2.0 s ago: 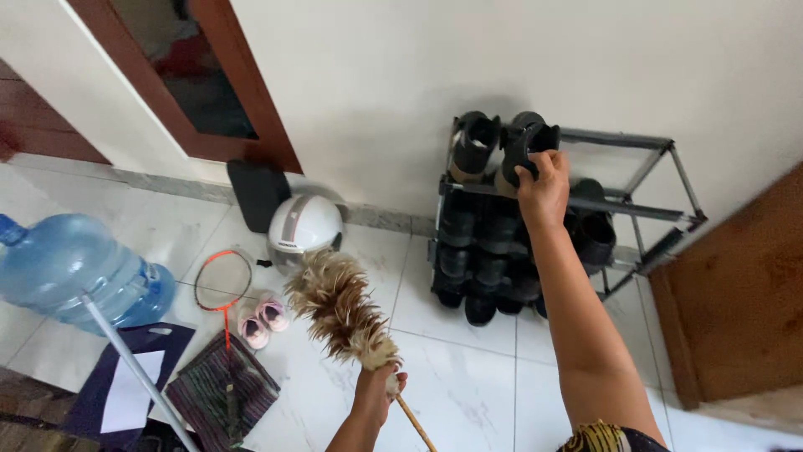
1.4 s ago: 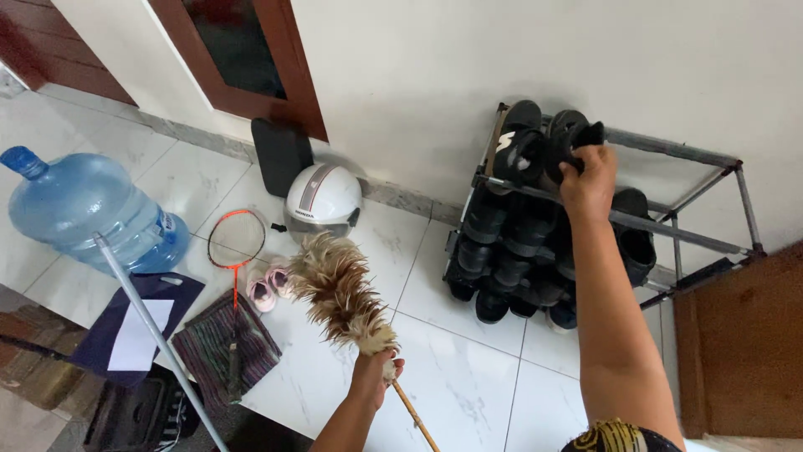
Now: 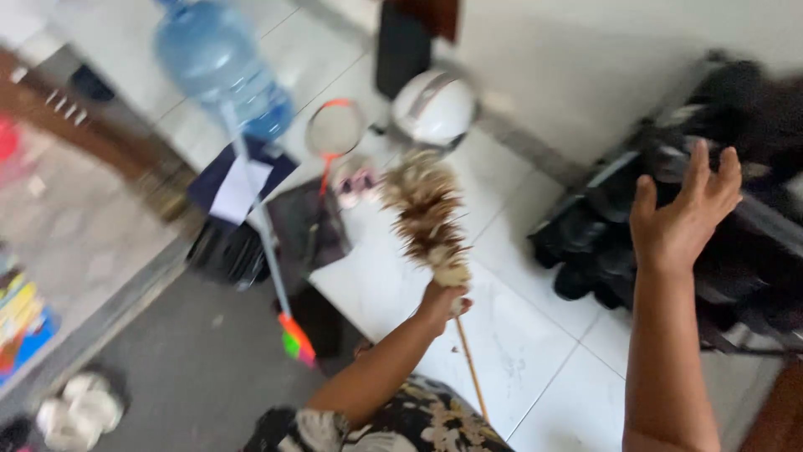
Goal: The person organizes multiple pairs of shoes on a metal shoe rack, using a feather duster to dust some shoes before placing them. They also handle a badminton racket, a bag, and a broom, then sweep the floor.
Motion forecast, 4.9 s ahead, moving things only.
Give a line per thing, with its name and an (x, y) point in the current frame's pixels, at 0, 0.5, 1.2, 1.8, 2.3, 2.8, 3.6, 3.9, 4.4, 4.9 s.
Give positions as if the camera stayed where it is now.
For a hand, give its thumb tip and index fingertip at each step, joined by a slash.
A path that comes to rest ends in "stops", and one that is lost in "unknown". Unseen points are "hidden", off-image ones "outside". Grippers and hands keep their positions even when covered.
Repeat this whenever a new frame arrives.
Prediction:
feather duster: (430, 230) (329, 233) (282, 232) (293, 220) (370, 204) (455, 210) (466, 215) stops
pair of small pink shoes: (355, 183) (355, 183) (355, 183) (364, 207) (461, 236) outside outside (785, 227) (783, 233) (787, 240)
left hand: (467, 290)/(461, 278) (380, 273)/(371, 265) (323, 262)/(324, 259) (331, 257)/(331, 253) (398, 262)/(397, 253) (477, 285)/(476, 271) (492, 293)/(490, 280) stops
right hand: (647, 181)/(701, 144) (405, 233)/(404, 198) (356, 204)/(354, 186) (366, 232)/(371, 207) (452, 265)/(459, 254) outside outside (798, 226)/(765, 227) (784, 214)/outside outside

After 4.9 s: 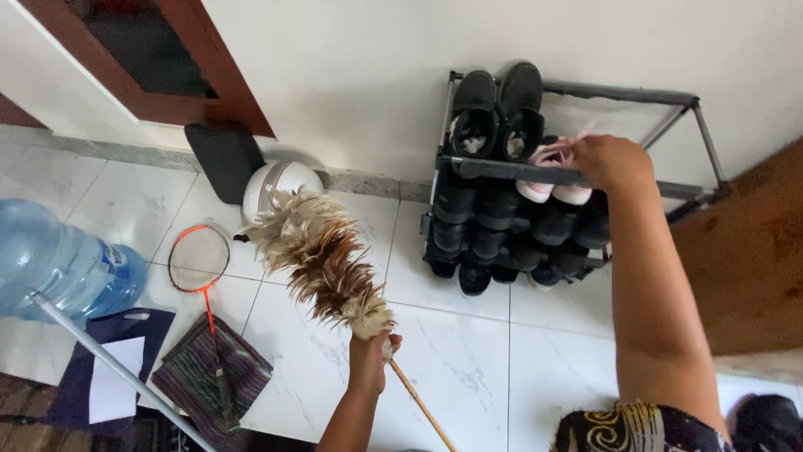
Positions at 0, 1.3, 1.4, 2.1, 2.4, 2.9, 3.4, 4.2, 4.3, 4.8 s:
feather duster: (335, 272) (479, 299) (482, 295) (557, 288) (571, 298) (561, 313) (534, 307) (444, 283) (432, 278) (395, 256)
tall black boot: (625, 426) (625, 426) (625, 426) (625, 426) (617, 423) (602, 415) (567, 381) (567, 368) stops
tall black boot: outside outside outside outside outside outside (581, 442) (573, 445) (557, 429) (558, 419)
left hand: (390, 327)/(386, 317) (449, 442)/(462, 415) (467, 433)/(477, 433) (540, 398)/(544, 397) (552, 411)/(556, 410) (536, 425)/(541, 425) (510, 420)/(516, 419) (435, 407)/(440, 405) (430, 401)/(434, 400) (419, 371)/(424, 368)
right hand: (582, 169)/(586, 166) outside/(427, 448) outside/(431, 450) (699, 416)/(737, 445) (666, 398)/(700, 424) (630, 406)/(650, 408) (550, 437)/(546, 419) (566, 437)/(576, 435) (552, 430)/(560, 422) (578, 417)/(596, 414)

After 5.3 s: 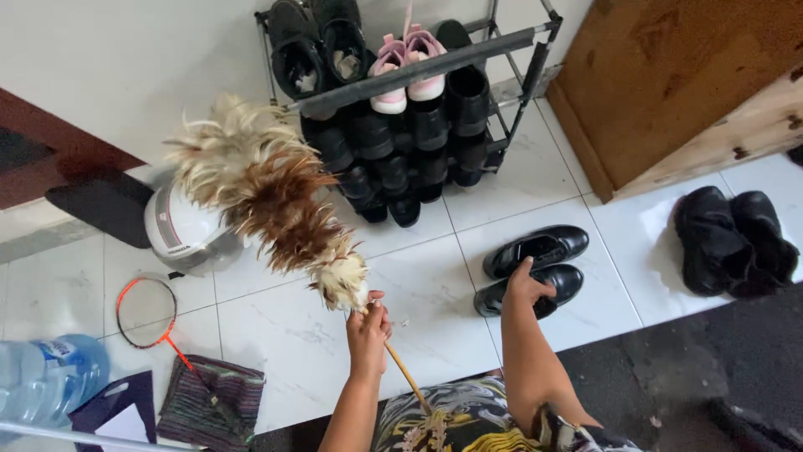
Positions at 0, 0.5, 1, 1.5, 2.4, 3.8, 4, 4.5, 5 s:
feather duster: (286, 220) (277, 219) (253, 198) (227, 204) (208, 208) outside outside outside outside
tall black boot: (536, 250) (537, 259) (588, 260) outside (486, 2) (479, 15) (472, 12) (459, 11) (462, 7)
tall black boot: (532, 291) (532, 300) (635, 322) (712, 39) outside outside (699, 44) (667, 67) outside
left hand: (379, 302)/(383, 298) (373, 297)/(377, 293) (366, 280)/(368, 274) (354, 274)/(356, 267) (337, 271)/(340, 264) outside outside outside outside
right hand: (532, 258)/(548, 285) (534, 280)/(537, 278) (662, 276)/(650, 255) outside outside outside outside outside outside

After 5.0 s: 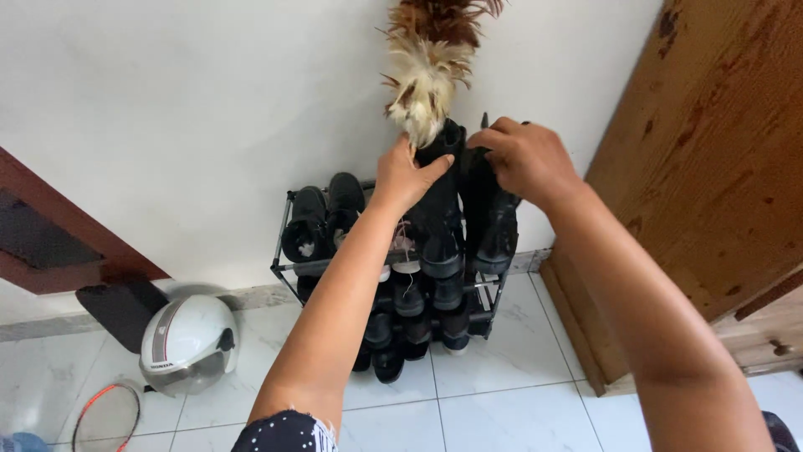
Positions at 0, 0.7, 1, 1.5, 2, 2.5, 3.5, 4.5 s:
feather duster: (433, 44) (431, 79) (413, 100) (295, 212) (369, 341) (534, 440) (360, 409) (410, 408)
tall black boot: (489, 203) (493, 202) (504, 212) stops
left hand: (455, 157)/(414, 133) (443, 150)/(425, 133) (421, 144)/(418, 136) (373, 303)/(367, 277) outside/(310, 428) outside outside/(281, 441) outside
right hand: (486, 153)/(473, 146) (478, 144)/(487, 91) (484, 151)/(507, 99) (425, 390)/(416, 368) outside outside outside outside

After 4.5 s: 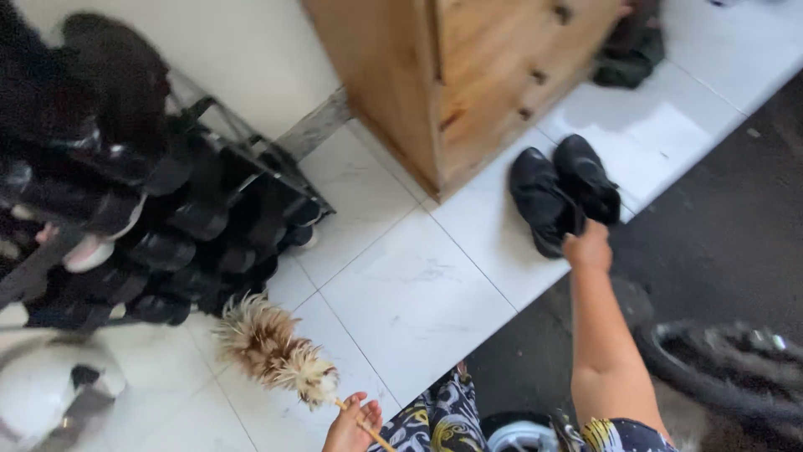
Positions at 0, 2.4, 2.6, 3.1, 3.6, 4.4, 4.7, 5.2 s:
feather duster: (282, 354) (214, 441) (191, 412) outside outside outside outside outside
pair of black ankle boots: (565, 192) (384, 187) stops
left hand: (353, 396)/(363, 396) (302, 440)/(309, 433) (285, 401)/(290, 396) outside outside outside outside outside
right hand: (569, 237)/(586, 220) (369, 259)/(371, 227) (333, 385)/(338, 389) outside outside outside outside outside

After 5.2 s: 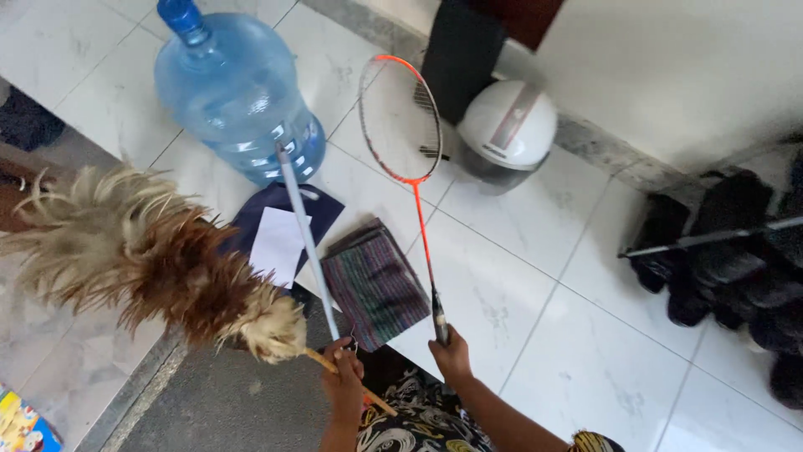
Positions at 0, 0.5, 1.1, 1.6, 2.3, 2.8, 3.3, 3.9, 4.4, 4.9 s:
feather duster: (182, 276) (473, 233) outside (718, 242) outside outside outside outside (758, 268) (681, 257)
orange badminton racket: (415, 183) (552, 207) (798, 309) (747, 244) outside outside outside outside outside outside
left hand: (336, 349)/(353, 343) (578, 429)/(581, 397) outside outside outside outside outside outside outside (681, 437)/(680, 431)
right hand: (431, 344)/(439, 342) outside outside outside unknown

